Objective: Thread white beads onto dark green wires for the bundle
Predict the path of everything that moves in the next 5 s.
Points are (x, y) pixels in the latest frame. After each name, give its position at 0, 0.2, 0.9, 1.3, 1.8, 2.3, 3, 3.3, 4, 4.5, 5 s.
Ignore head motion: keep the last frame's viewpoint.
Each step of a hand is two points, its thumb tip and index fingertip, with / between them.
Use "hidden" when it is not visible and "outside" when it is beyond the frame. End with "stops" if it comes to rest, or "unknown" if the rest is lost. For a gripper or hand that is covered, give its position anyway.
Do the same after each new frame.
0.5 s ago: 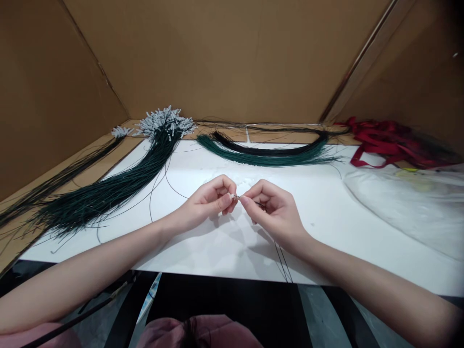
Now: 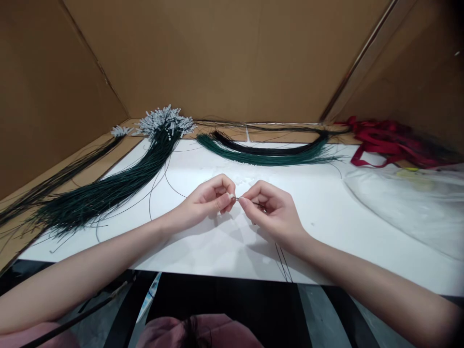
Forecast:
left hand: (232, 195)/(232, 198) (233, 195)/(232, 199) (233, 197)/(230, 200) (233, 201)/(228, 206) (232, 203)/(228, 207) (233, 203)/(229, 207) (234, 201)/(230, 205) (234, 198)/(235, 202) stops
right hand: (240, 200)/(247, 208) (240, 200)/(247, 208) (239, 203)/(247, 210) (239, 210)/(243, 214) (239, 211)/(243, 215) (241, 212)/(243, 216) (241, 209)/(245, 214) (242, 204)/(247, 209) (242, 203)/(250, 210) (241, 202)/(246, 208) (240, 203)/(245, 209)

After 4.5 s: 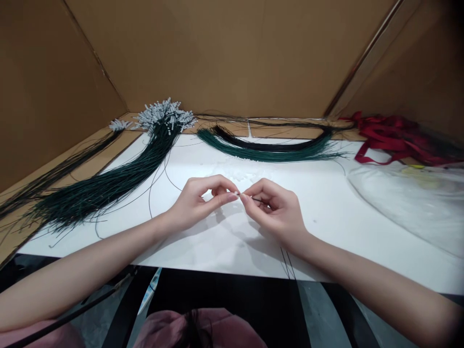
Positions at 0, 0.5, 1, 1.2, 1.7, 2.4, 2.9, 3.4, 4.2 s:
small white bead: hidden hidden hidden hidden hidden hidden hidden (220, 185) (229, 188)
left hand: (236, 197)/(237, 195) (236, 198)/(237, 197) (235, 197)/(237, 198) (235, 197)/(236, 197) (236, 201)/(238, 200) (234, 198)/(231, 204) (221, 179)/(220, 182) (222, 187)/(219, 185) (231, 195)/(227, 183)
right hand: (243, 198)/(248, 204) (242, 199)/(247, 205) (242, 200)/(245, 207) (242, 198)/(246, 204) (242, 198)/(245, 206) (249, 201)/(240, 199) (239, 197)/(242, 205) (241, 188)/(248, 197) (240, 192)/(241, 197)

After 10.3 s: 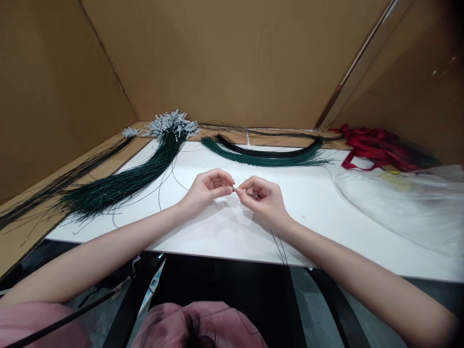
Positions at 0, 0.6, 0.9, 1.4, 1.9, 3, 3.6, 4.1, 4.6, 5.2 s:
left hand: (234, 191)/(231, 184) (234, 193)/(229, 184) (234, 192)/(228, 184) (234, 196)/(229, 186) (234, 196)/(228, 187) (232, 196)/(231, 187) (233, 193)/(233, 192) (232, 193)/(231, 192) (232, 195)/(231, 196) (233, 198)/(231, 187)

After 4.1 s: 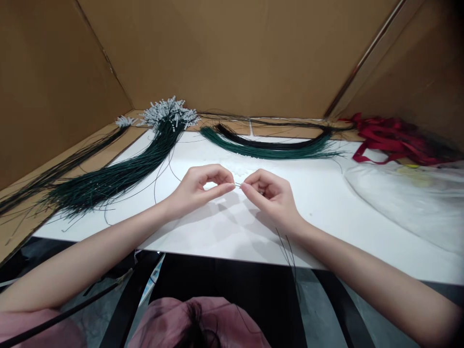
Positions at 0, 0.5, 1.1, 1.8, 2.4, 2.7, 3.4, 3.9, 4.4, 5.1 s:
pair of thin dark green wires: (265, 193) (263, 198) (264, 199) (264, 202) stops
small white bead: (235, 185) (235, 189) (232, 191) (234, 193) stops
left hand: (234, 188)/(232, 188) (234, 191)/(233, 192) (235, 195)/(233, 182) (236, 198)/(233, 188) (235, 198)/(234, 188) (234, 198)/(234, 188) (233, 199)/(233, 189) (230, 197)/(234, 195) (230, 195)/(233, 197) (233, 201)/(237, 195)
right hand: (243, 186)/(246, 192) (239, 192)/(240, 196) (242, 193)/(241, 197) (241, 196)/(244, 202) (241, 197)/(243, 202) (240, 198)/(241, 203) stops

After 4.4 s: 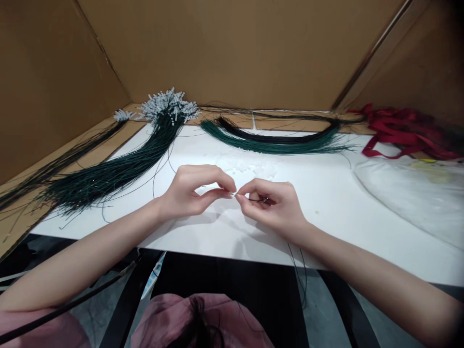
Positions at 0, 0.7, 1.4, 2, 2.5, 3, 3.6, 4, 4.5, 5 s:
left hand: (230, 192)/(234, 194) (234, 198)/(237, 192) (233, 197)/(237, 188) stops

